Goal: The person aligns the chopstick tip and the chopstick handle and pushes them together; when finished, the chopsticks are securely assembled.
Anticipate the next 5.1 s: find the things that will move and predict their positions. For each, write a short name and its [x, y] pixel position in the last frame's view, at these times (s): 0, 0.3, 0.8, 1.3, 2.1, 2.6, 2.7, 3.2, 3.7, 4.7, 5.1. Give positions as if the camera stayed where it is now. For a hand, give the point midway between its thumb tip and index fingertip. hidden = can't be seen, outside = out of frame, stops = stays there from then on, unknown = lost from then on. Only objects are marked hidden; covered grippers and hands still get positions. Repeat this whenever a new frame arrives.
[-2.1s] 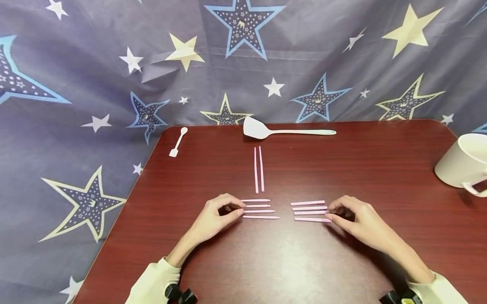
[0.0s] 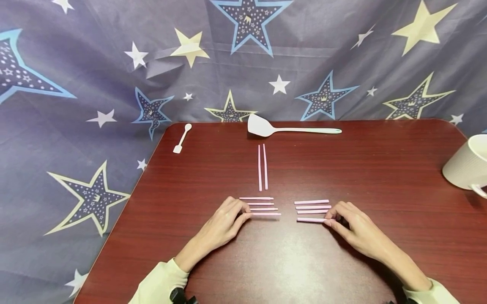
pink chopstick tip: [263, 214] [265, 213] [269, 213] [269, 213] [269, 213] [271, 202] [271, 200] [285, 182] [291, 179] stops
pink chopstick handle: [315, 220] [313, 217] [307, 215] [305, 216] [304, 216] [304, 216] [302, 218] [294, 221] [288, 224] stops
left hand: [246, 215] [246, 212] [248, 211] [248, 211] [248, 211] [249, 195] [252, 188] [278, 168] [289, 169] [286, 171] [285, 171]
right hand: [320, 221] [318, 219] [316, 219] [315, 219] [313, 218] [306, 222] [303, 225] [287, 232] [280, 232] stops

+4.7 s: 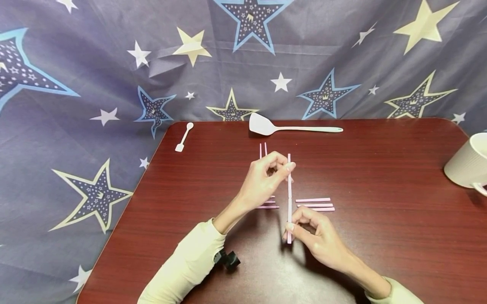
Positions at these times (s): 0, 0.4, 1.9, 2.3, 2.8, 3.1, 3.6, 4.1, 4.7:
pink chopstick tip: [289, 176] [289, 175] [284, 164] [284, 166] [283, 167] [283, 167] [283, 162] [283, 151] [281, 147]
pink chopstick handle: [290, 220] [289, 221] [285, 207] [285, 209] [284, 209] [283, 209] [284, 203] [284, 190] [283, 180]
left hand: [287, 168] [287, 169] [282, 154] [282, 149] [283, 151] [281, 149] [279, 144] [277, 134] [272, 133]
right hand: [283, 228] [282, 227] [278, 222] [278, 221] [278, 222] [278, 222] [280, 217] [282, 206] [281, 194]

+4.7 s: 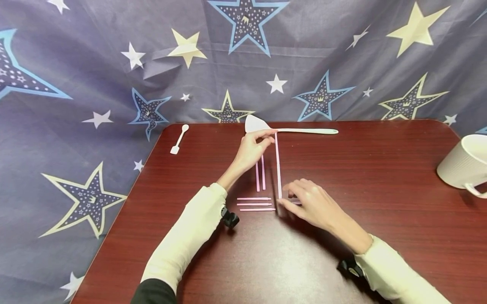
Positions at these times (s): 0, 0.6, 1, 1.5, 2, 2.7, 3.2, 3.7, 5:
left hand: [268, 136] [265, 137] [266, 138] [265, 139] [266, 140] [266, 141] [266, 143] [266, 143] [261, 161]
right hand: [277, 197] [278, 192] [274, 190] [274, 188] [274, 186] [274, 186] [274, 186] [275, 186] [301, 190]

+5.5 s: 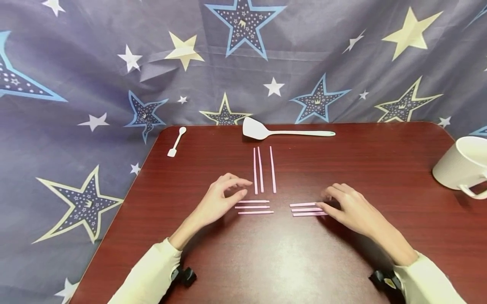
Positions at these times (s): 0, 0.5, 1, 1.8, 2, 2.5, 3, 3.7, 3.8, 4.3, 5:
pink chopstick handle: [310, 215] [310, 215] [310, 215] [310, 215] [310, 214] [309, 216] [309, 215] [307, 216] [306, 216] [302, 214] [298, 214]
left hand: [243, 188] [242, 205] [242, 214] [243, 216] [243, 215] [245, 215] [246, 215] [245, 215] [246, 214] [247, 209] [248, 209]
right hand: [314, 202] [320, 210] [319, 213] [318, 217] [318, 217] [316, 219] [313, 217] [311, 217] [311, 216] stops

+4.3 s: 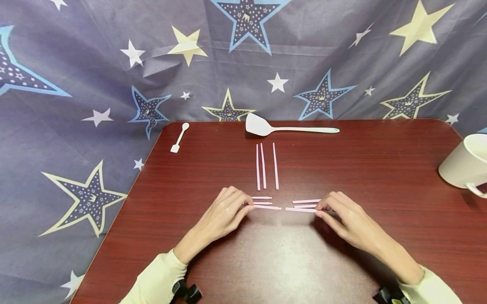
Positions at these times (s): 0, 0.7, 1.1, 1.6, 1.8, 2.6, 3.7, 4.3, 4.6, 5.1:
pink chopstick tip: [263, 207] [263, 207] [264, 205] [261, 192] [264, 187] [278, 169] stops
pink chopstick handle: [304, 210] [299, 211] [299, 211] [296, 209] [295, 211] [286, 210] [284, 214] stops
left hand: [249, 205] [250, 205] [250, 203] [251, 186] [254, 178] [271, 153] stops
right hand: [312, 212] [309, 213] [309, 215] [301, 216] [299, 219] [283, 232] [278, 236] stops

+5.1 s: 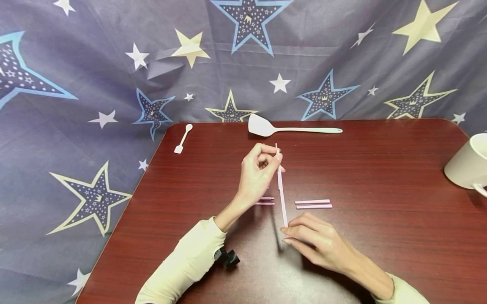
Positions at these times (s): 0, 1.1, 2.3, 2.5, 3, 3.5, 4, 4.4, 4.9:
pink chopstick tip: [280, 172] [286, 158] [285, 146] [285, 146] [283, 149] [282, 150] stops
pink chopstick handle: [285, 215] [289, 196] [287, 174] stops
left hand: [275, 154] [281, 138] [280, 131] [280, 132] [278, 135] [276, 137] [277, 138] stops
right hand: [278, 237] [283, 214] [282, 189] stops

